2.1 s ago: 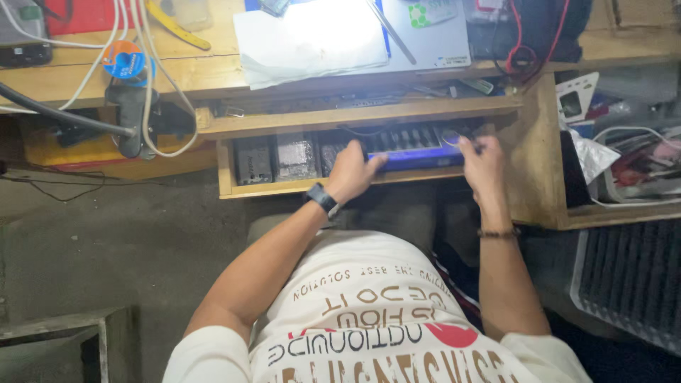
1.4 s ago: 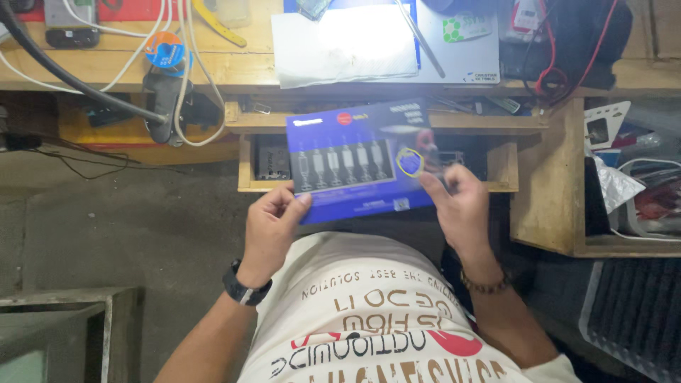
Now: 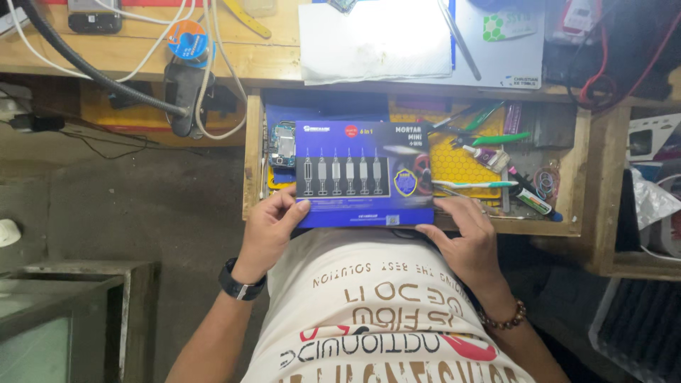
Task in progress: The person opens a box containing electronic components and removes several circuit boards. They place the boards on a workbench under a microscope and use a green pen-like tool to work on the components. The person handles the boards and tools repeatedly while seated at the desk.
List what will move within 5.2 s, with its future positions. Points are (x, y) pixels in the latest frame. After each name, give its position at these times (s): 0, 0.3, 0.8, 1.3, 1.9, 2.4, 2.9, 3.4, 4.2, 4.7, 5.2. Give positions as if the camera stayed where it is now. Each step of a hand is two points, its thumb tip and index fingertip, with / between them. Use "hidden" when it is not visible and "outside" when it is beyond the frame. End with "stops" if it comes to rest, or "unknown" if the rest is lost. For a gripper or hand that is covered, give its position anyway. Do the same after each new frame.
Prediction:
blue screwdriver-set box with hinged lid: (364, 174) (377, 170) (375, 143) (382, 140) (379, 140) (377, 138) (388, 143) (342, 146) (383, 147) stops
dark circuit board with metal shields: hidden hidden hidden hidden hidden (346, 155) (359, 148) (371, 143) (392, 134) (392, 137) (360, 129)
circuit board with copper patch: hidden hidden (397, 174) (397, 174) (397, 174) (397, 174) (397, 174) (397, 174) (397, 174) (397, 174) (411, 172)
left hand: (306, 203)/(303, 215) (311, 201)/(296, 207) (299, 85)/(301, 64) (308, 81)/(313, 60) (315, 93)/(311, 66) (314, 92)/(310, 63) (321, 105)/(314, 79) (293, 139)/(289, 125) (366, 135)/(369, 117) (365, 136)/(374, 120) (332, 127)/(340, 111)
right hand: (420, 228)/(438, 203) (426, 219)/(446, 197) (441, 138)/(454, 114) (438, 150)/(448, 134) (361, 178)/(360, 156) (363, 158)/(362, 144) (397, 145)/(400, 135) (388, 145)/(391, 138) (406, 151)/(411, 144) (409, 151)/(417, 137) (419, 183)/(423, 161)

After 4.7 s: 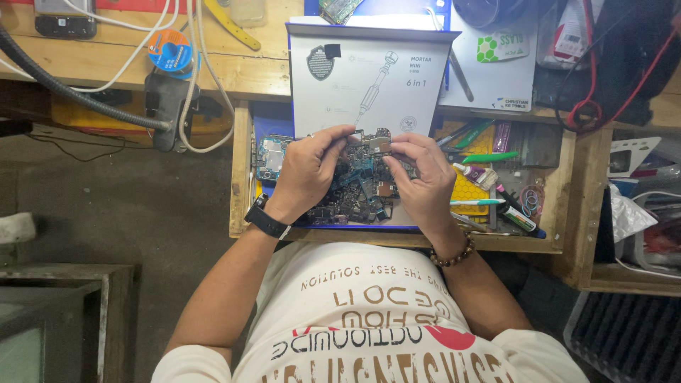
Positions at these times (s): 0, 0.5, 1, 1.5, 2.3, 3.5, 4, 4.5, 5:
dark circuit board with metal shields: (369, 144) (338, 136) (327, 139) (326, 141) (322, 143) (324, 143) (328, 141) (324, 140) (222, 87)
circuit board with copper patch: (385, 185) (386, 177) (399, 168) (393, 174) stops
left hand: (343, 142)/(352, 127) (311, 134)/(319, 119) (303, 138)/(309, 124) (301, 140)/(307, 125) (298, 140)/(304, 126) (300, 139)/(306, 126) (303, 141)/(310, 127) (299, 140)/(306, 124) (191, 98)/(193, 81)
right hand: (386, 157)/(393, 144) (396, 188)/(399, 167) (398, 194)/(405, 158) (397, 195)/(401, 167) (334, 226)/(335, 208) (399, 174)/(397, 157) (365, 187)/(366, 168) (424, 110)/(445, 90) (433, 79)/(467, 34)

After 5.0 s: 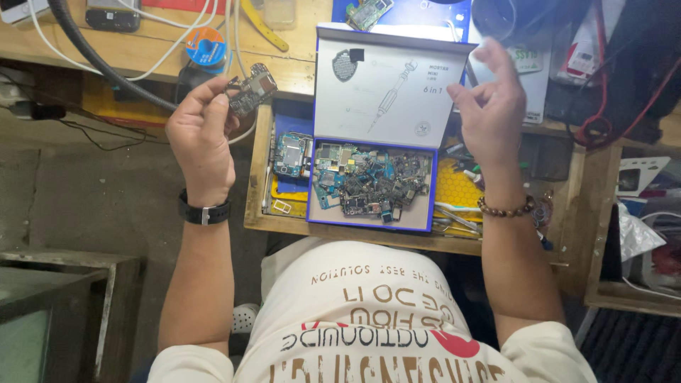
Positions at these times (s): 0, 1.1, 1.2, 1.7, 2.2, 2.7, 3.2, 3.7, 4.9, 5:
blue screwdriver-set box with hinged lid: (376, 151) (376, 151) (376, 151) (376, 151) (376, 151) (376, 151) (376, 151) (376, 151) (362, 196) (366, 197)
dark circuit board with metal shields: (251, 90) (350, 56) (351, 55) (356, 55) (360, 58) (359, 55) (379, 42) (369, 66) stops
left hand: (223, 99)/(226, 83) (328, 54)/(335, 38) (328, 55)/(333, 39) (334, 61)/(335, 43) (333, 71)/(334, 35) (342, 79)/(337, 38) (345, 78)/(339, 42) (354, 85)/(342, 45) (302, 225)/(288, 207) (302, 234)/(289, 219)
right hand: (450, 90)/(485, 48) (380, 86)/(386, 56) (370, 73)/(377, 34) (379, 65)/(381, 49) (382, 70)/(379, 53) (377, 70)/(379, 51) (391, 53)/(398, 39) (406, 82)/(413, 70) (411, 249)/(429, 218) (411, 248)/(429, 219)

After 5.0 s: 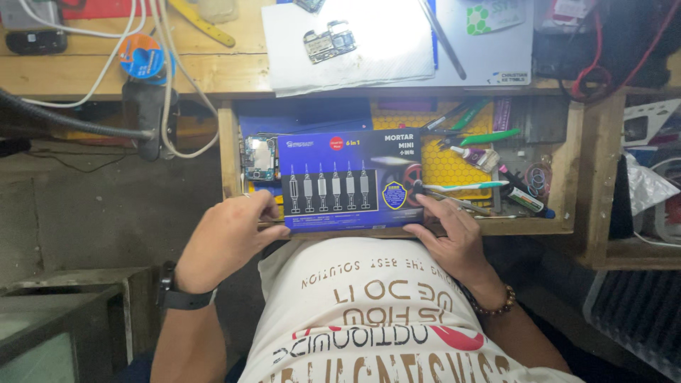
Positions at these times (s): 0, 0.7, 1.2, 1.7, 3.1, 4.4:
blue screwdriver-set box with hinged lid: (351, 181) (367, 165) (365, 160) (397, 146) (408, 131) (408, 131)
left hand: (288, 230)/(272, 215) (282, 194)/(278, 180) (292, 106)/(292, 86) (345, 72)/(338, 57) (338, 124)/(341, 117) (367, 196)/(370, 189)
right hand: (406, 229)/(421, 196) (427, 202)/(454, 178) (404, 224)/(417, 205) (438, 217)/(453, 208) (457, 190)/(465, 180) (414, 174)/(419, 140)

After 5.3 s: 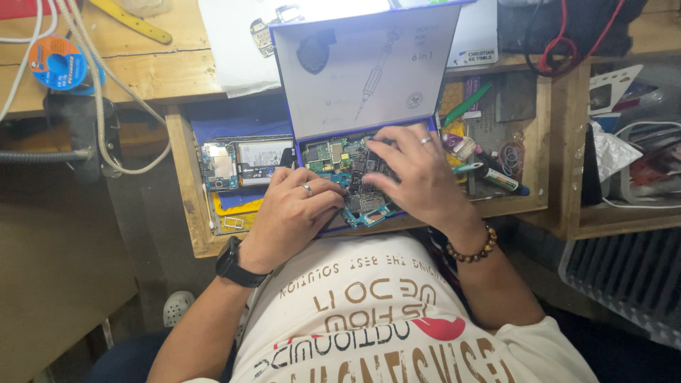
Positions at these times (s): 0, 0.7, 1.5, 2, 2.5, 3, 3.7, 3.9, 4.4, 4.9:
blue screwdriver-set box with hinged lid: (367, 144) (367, 144) (367, 144) (367, 144) (367, 144) (359, 152) (358, 199) stops
dark circuit board with chips: (367, 162) (408, 140) (409, 133) (409, 134) (385, 139) (235, 93) (298, 28) (295, 31) (281, 28) (284, 26)
left hand: (336, 211)/(337, 207) (333, 209)/(335, 207) (335, 213)/(335, 210) (333, 205)/(338, 198) (354, 165)/(354, 139) (222, 132)/(204, 104) (287, 56)/(284, 36) (286, 61)/(282, 41) (289, 69)/(283, 63) (287, 68)/(282, 52)
right hand: (370, 180)/(372, 146) (436, 135)/(428, 125) (441, 131)/(430, 117) (442, 132)/(430, 119) (422, 133)/(407, 121) (379, 60)/(397, 11) (318, 113)/(332, 38) (295, 75)/(308, 11) (303, 64)/(302, 34) (300, 61)/(301, 36)

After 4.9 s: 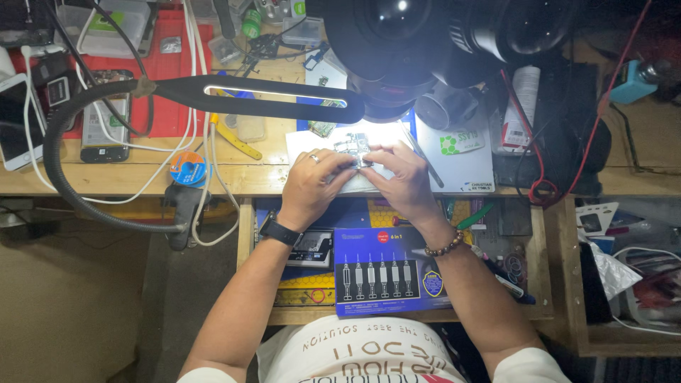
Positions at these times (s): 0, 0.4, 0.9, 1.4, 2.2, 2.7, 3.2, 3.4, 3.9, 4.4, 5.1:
dark circuit board with chips: (354, 148) (357, 148) (362, 142) (366, 142) (365, 140) (365, 139) (367, 140) (365, 140) (360, 134) (351, 154) (330, 155)
right hand: (362, 170)/(365, 155) (361, 171)/(365, 158) (367, 165)/(371, 152) (368, 168)/(371, 156) (369, 166)/(372, 155) (371, 164)/(374, 154) (371, 165)/(374, 155) (370, 165)/(373, 156) (369, 159)/(371, 150) (353, 166)/(365, 134) (316, 172)/(344, 139)

